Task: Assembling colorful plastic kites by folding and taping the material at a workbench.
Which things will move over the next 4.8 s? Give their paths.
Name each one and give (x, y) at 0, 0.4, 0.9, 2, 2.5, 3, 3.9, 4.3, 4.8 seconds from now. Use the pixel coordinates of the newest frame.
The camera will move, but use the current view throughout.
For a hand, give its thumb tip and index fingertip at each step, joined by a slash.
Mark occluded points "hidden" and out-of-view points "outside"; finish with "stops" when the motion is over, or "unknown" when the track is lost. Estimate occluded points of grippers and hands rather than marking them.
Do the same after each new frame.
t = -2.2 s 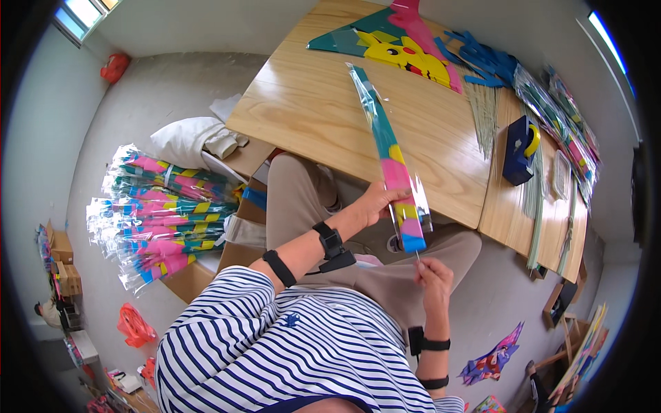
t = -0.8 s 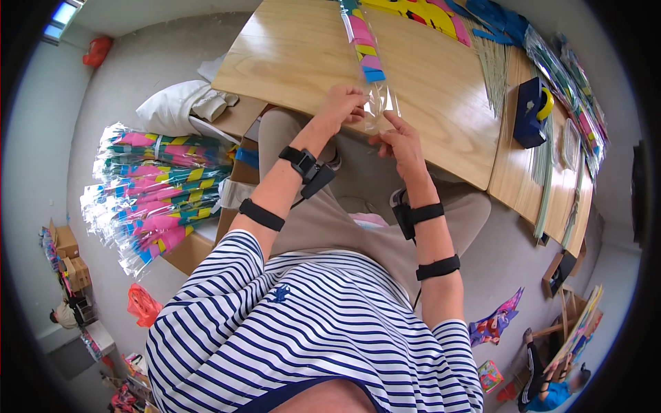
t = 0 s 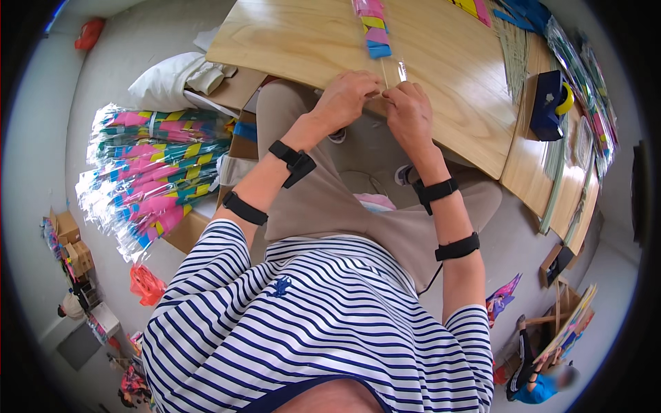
rolled kite in clear plastic sleeve: (373, 21) (372, 22) (372, 23) (374, 28) (374, 36) (374, 37) (375, 26) stops
left hand: (367, 95)/(380, 87) (363, 93)/(377, 84) (366, 94)/(372, 89) (372, 97)/(376, 92) (379, 142)/(380, 139) (373, 141)/(375, 137) (354, 115)/(350, 107) (365, 117)/(373, 87) (363, 109)/(367, 96)
right hand: (388, 101)/(386, 97) (382, 101)/(380, 99) (395, 126)/(396, 123) (405, 171)/(399, 162) (407, 157)/(398, 150) (392, 156)/(395, 146) (410, 161)/(411, 155) (414, 160)/(414, 155) (394, 120)/(386, 90)

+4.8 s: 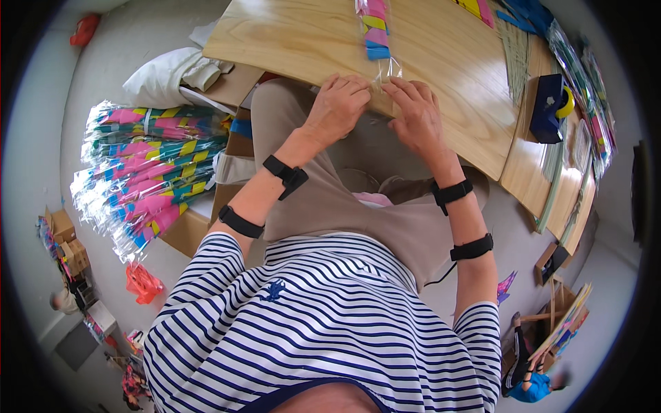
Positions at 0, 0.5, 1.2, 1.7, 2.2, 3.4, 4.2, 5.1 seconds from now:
left hand: (363, 108)/(368, 95) (362, 101)/(364, 97) (361, 100)/(363, 92) (369, 140)/(380, 118) (369, 133)/(382, 106) (368, 131)/(381, 106) (370, 129)/(383, 102) (362, 129)/(372, 106)
right hand: (395, 120)/(387, 89) (434, 133)/(438, 121) (384, 97)/(384, 92) (380, 89)/(383, 87) (381, 89)/(383, 87) (401, 94)/(407, 95) (404, 92)/(407, 96) (379, 129)/(390, 93)

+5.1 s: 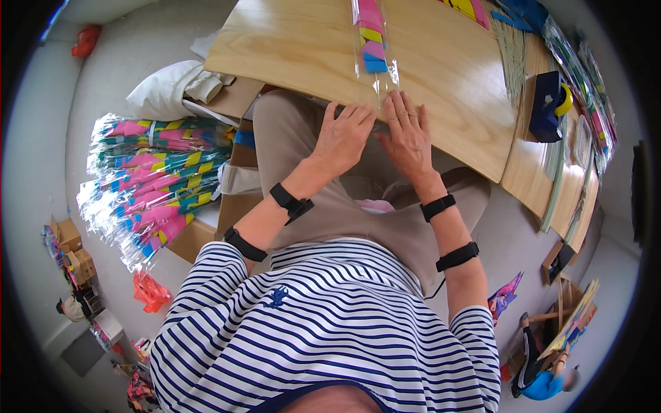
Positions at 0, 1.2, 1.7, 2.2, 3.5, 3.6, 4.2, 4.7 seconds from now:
rolled kite in clear plastic sleeve: (371, 31) (345, 65) (68, 163) (147, 166) (147, 125) (147, 125) hidden hidden
teal and pink Pikachu kite sheet: (467, 9) (467, 9) (467, 9) (467, 9) outside outside outside (392, 74)
left hand: (362, 137)/(371, 114) (358, 70)/(361, 29) (42, 176)/(41, 174) (133, 157)/(135, 165) (166, 125)/(157, 122) (172, 120)/(162, 116) (209, 83)/(202, 72) (355, 25)/(342, 1)
right hand: (379, 136)/(388, 100) (375, 178)/(368, 160) (366, 146)/(364, 131) (368, 148)/(364, 141) outside outside (398, 19)/(397, 16) (386, 166)/(397, 150)

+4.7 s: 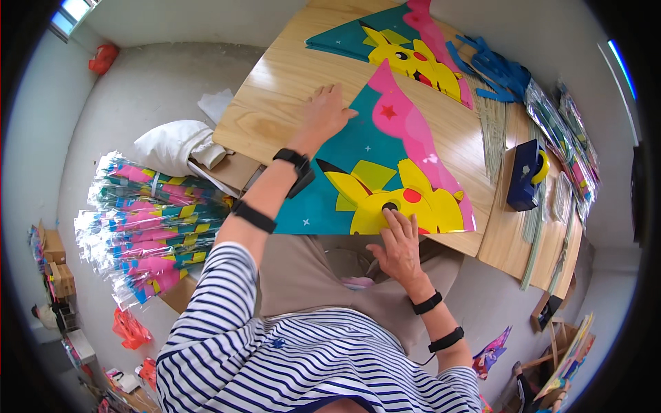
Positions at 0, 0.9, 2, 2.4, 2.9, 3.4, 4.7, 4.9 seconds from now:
teal and pink Pikachu kite sheet: (380, 176) (387, 169) (390, 134) (391, 146) (386, 150) (374, 172) (390, 177) (391, 177)
left hand: (353, 113)/(343, 87) (370, 96)/(368, 96) (329, 61)/(322, 59) (277, 69)/(269, 71) (289, 96)/(285, 95) (320, 51)/(323, 37) (330, 226)/(341, 199) (358, 219)/(365, 191)
right hand: (371, 248)/(382, 234) (378, 239)/(387, 225) (475, 169)/(474, 168) (484, 248)/(486, 249) (475, 253)/(475, 255) (404, 293)/(403, 287) (399, 252)/(418, 226) (407, 214)/(429, 191)

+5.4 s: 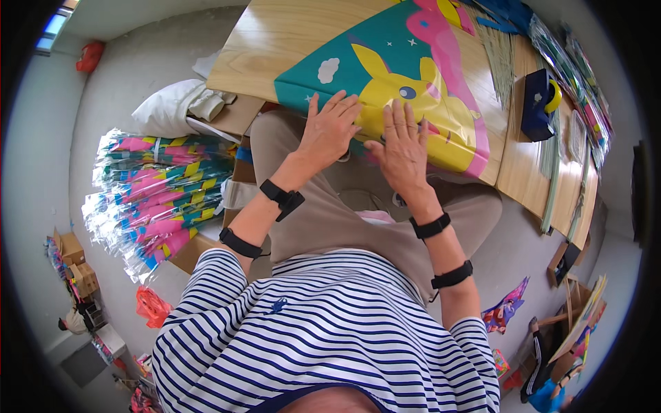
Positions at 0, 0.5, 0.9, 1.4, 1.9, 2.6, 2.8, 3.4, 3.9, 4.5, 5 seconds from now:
thin pale kite rod: hidden hidden hidden hidden hidden hidden hidden hidden (510, 120) (389, 114) (387, 115)
left hand: (356, 130)/(359, 108) (290, 104)/(290, 84) (343, 132)/(344, 107) (337, 133)/(340, 107) (340, 131)/(342, 106) (289, 103)/(287, 84) (329, 126)/(333, 106) (320, 122)/(323, 105) (321, 125)/(325, 111) (343, 108)/(349, 97) (353, 103)/(353, 102)

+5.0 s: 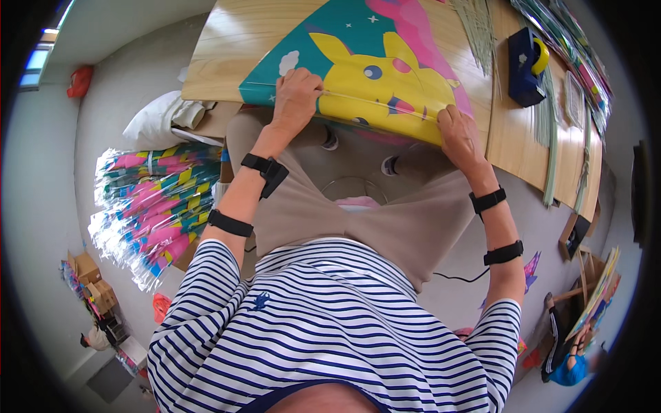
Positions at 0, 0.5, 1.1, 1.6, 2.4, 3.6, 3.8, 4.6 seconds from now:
left hand: (319, 92)/(319, 90) (316, 92)/(316, 90) (315, 92)/(316, 91) (317, 91)/(316, 90) (324, 91)/(322, 91) (325, 93)/(325, 91) (324, 92)/(324, 91) (310, 68)/(312, 54)
right hand: (447, 129)/(443, 124) (452, 123)/(454, 122) (444, 116)/(446, 116) (440, 116)/(443, 116) (440, 117)/(445, 116) (439, 115)/(444, 114) (439, 116)/(443, 116) (433, 95)/(445, 77)

